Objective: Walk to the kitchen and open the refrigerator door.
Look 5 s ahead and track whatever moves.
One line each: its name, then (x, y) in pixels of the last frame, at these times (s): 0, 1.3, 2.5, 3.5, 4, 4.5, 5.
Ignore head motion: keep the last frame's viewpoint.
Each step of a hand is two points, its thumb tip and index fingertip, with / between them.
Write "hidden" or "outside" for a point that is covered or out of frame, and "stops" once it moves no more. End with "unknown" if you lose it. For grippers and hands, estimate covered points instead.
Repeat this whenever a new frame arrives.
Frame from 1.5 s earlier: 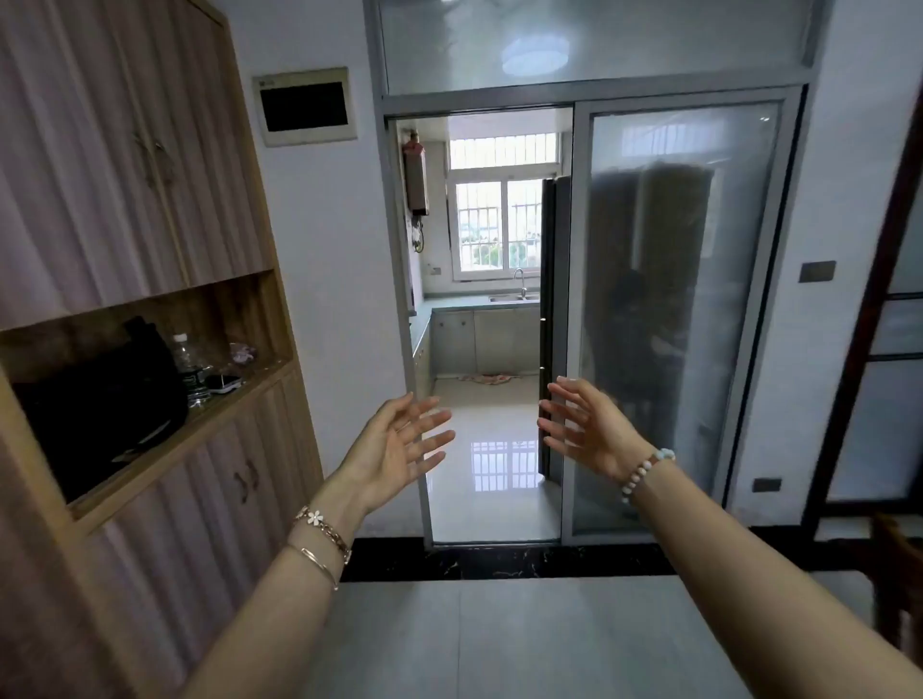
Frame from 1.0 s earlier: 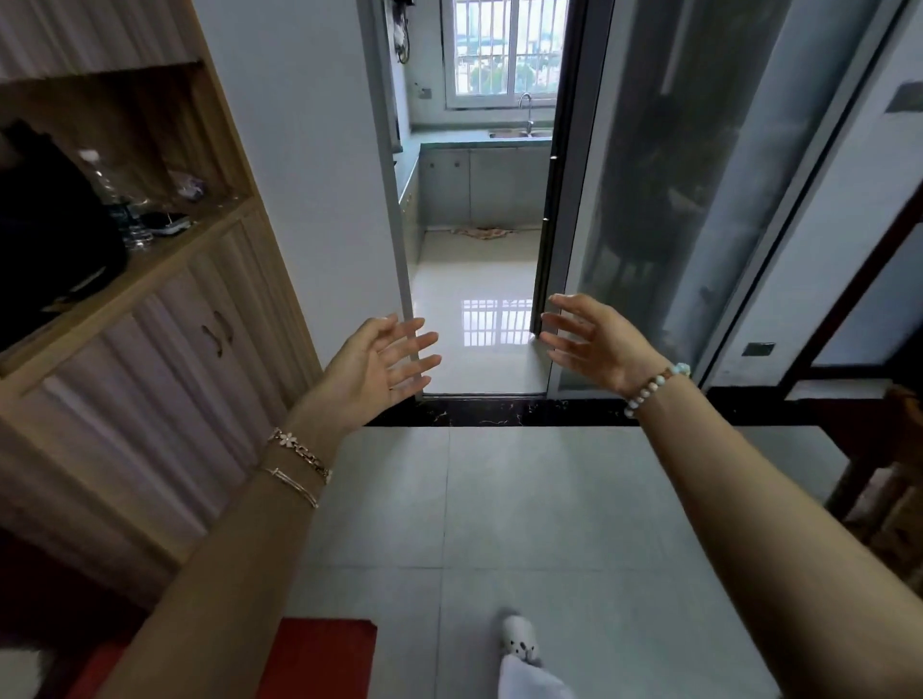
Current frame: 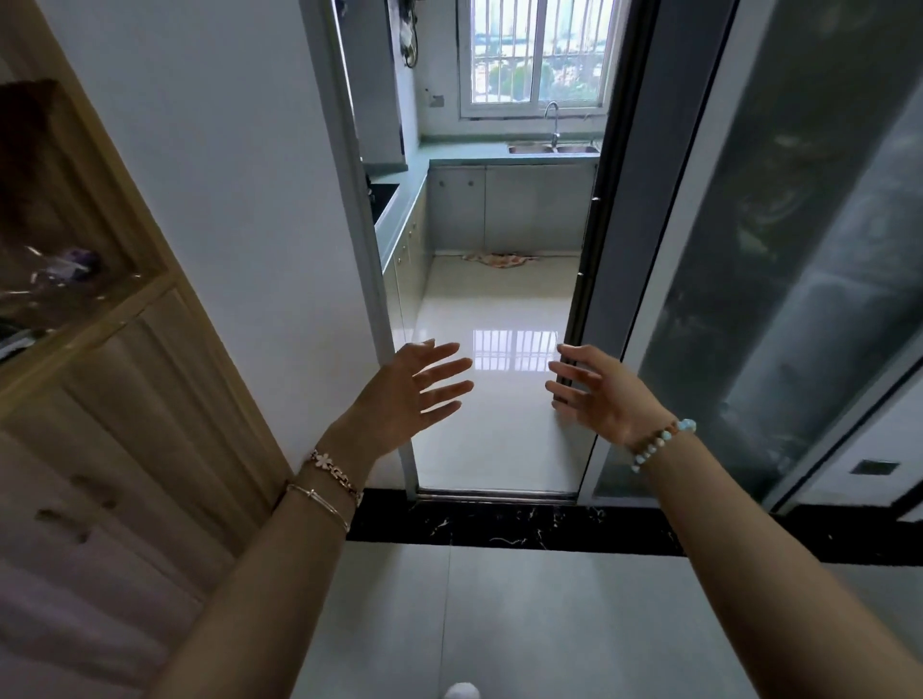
left hand: (436, 341)/(458, 345) (474, 182)/(484, 187) (472, 143)/(480, 147) (526, 113)/(532, 117) (588, 105)/(593, 108) (649, 100)/(652, 103) (678, 93)/(676, 96)
right hand: (560, 347)/(549, 348) (535, 185)/(529, 189) (511, 145)/(508, 149) (551, 118)/(548, 120) (605, 110)/(604, 112) (657, 106)/(658, 108) (660, 98)/(664, 100)

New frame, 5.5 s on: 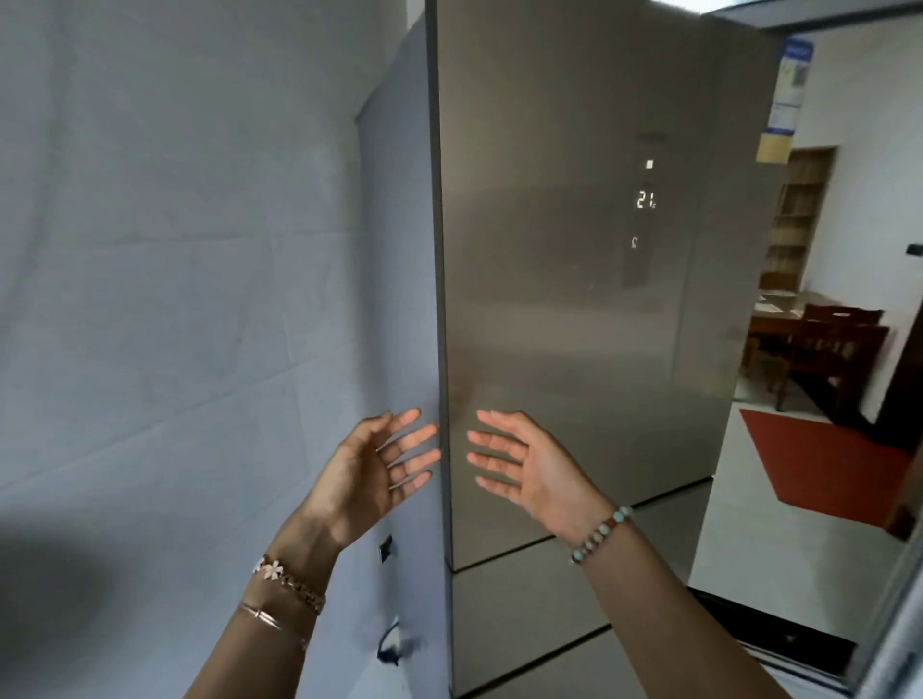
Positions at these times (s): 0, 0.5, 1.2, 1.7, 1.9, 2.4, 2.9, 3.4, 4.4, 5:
left hand: (397, 418)/(424, 416) (373, 393)/(402, 393) (427, 416)/(429, 370) (474, 445)/(463, 422) (535, 485)/(517, 442) (833, 628)/(766, 518) outside outside outside outside
right hand: (494, 417)/(476, 416) (415, 360)/(463, 296) (437, 377)/(462, 296) (451, 386)/(507, 311) (490, 397)/(553, 324) (774, 450)/(883, 380) outside outside outside outside

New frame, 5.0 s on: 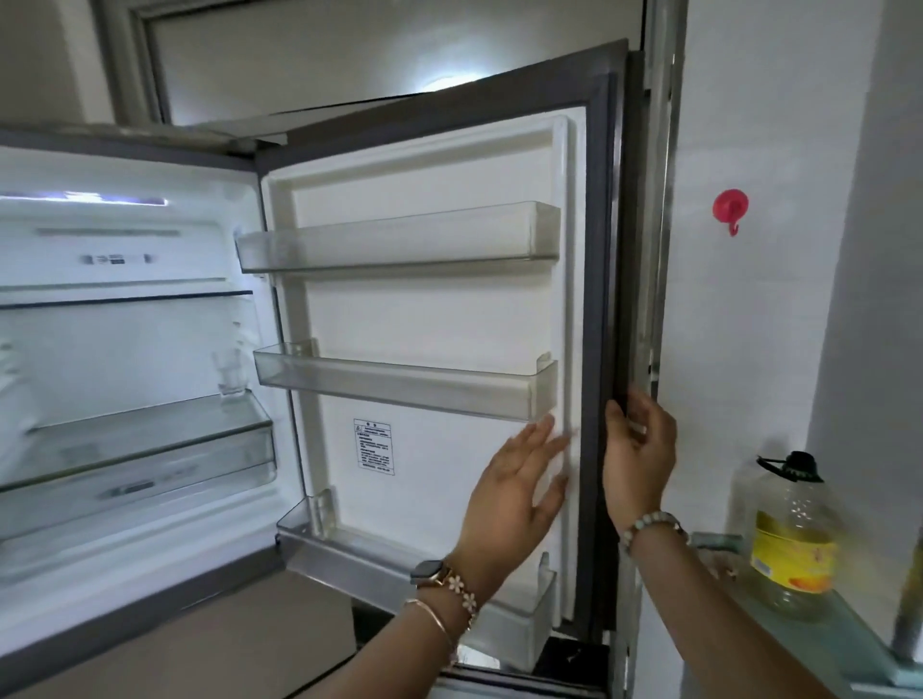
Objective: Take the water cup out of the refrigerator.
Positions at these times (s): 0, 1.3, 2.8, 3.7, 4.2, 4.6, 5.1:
clear glass water cup: (229, 372) (229, 372) (229, 372) (223, 371) (203, 373) (169, 365) (119, 399)
left hand: (563, 471)/(566, 431) outside (132, 363)/(154, 369) (234, 374)/(218, 369) (214, 374)/(202, 366) (180, 362)/(173, 354) (130, 402)/(125, 385)
right hand: (616, 405)/(625, 387) (91, 471)/(61, 489) (190, 367)/(179, 377) (223, 372)/(214, 380) (214, 357)/(205, 364) (191, 348)/(189, 350) (104, 392)/(112, 379)

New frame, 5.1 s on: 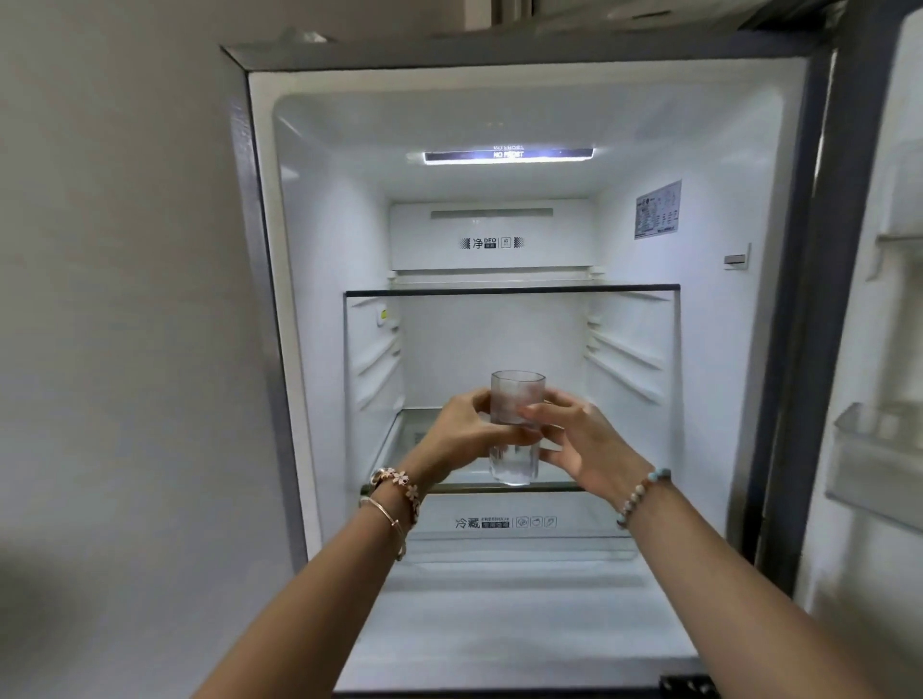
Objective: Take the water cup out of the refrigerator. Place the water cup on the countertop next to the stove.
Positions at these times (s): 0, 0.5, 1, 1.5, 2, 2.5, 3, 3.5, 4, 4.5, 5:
clear glass water cup: (516, 427) (444, 502) outside hidden hidden hidden hidden hidden hidden hidden hidden
left hand: (533, 438)/(521, 406) (466, 520)/(452, 479) outside/(37, 668) unknown
right hand: (513, 421)/(510, 397) (440, 497)/(440, 459) outside unknown

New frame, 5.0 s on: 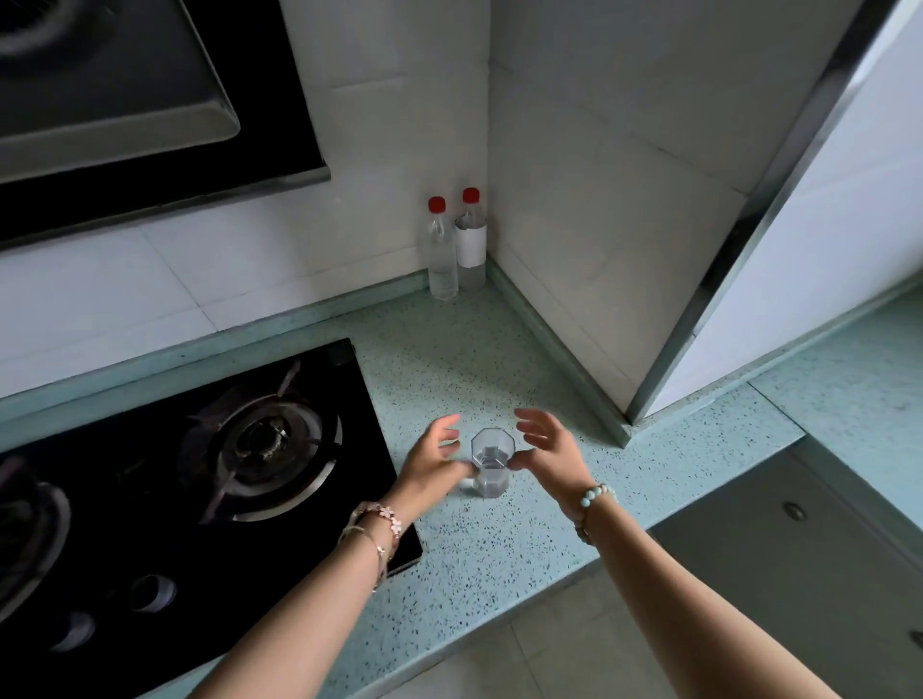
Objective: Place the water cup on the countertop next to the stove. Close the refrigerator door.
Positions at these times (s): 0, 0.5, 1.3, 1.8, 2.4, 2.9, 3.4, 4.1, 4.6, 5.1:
left hand: (480, 454)/(461, 412) (25, 68)/(208, 83) unknown
right hand: (509, 454)/(513, 411) (598, 49)/(504, 68) unknown

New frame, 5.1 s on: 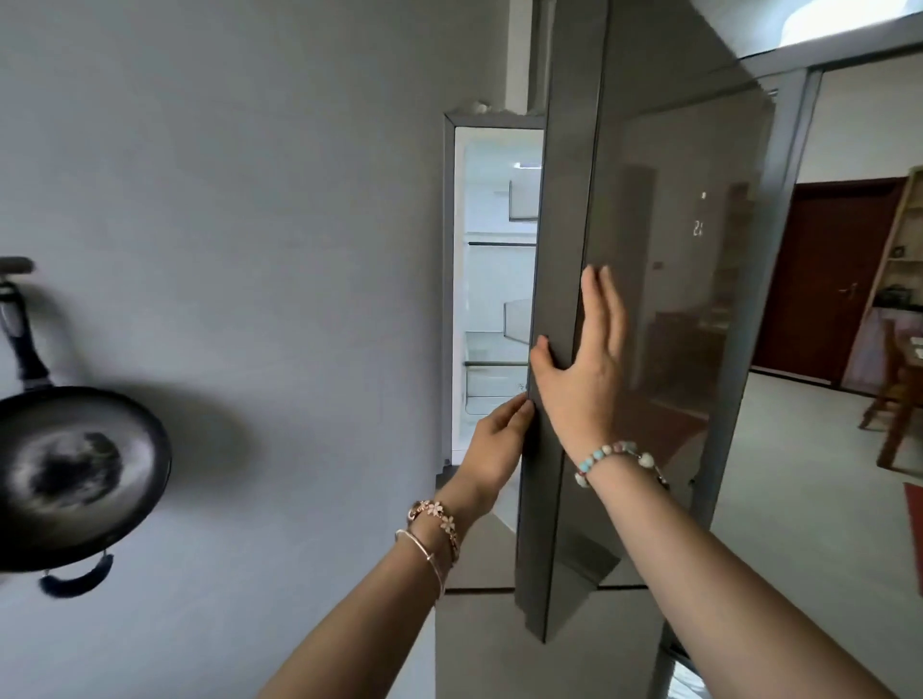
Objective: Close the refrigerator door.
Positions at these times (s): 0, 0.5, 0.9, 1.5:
left hand: (531, 407)/(543, 398) (449, 363)/(464, 362) (436, 349)/(450, 346) (436, 347)/(449, 348)
right hand: (548, 340)/(591, 276) (450, 319)/(461, 265) (440, 308)/(443, 263) (440, 305)/(444, 262)

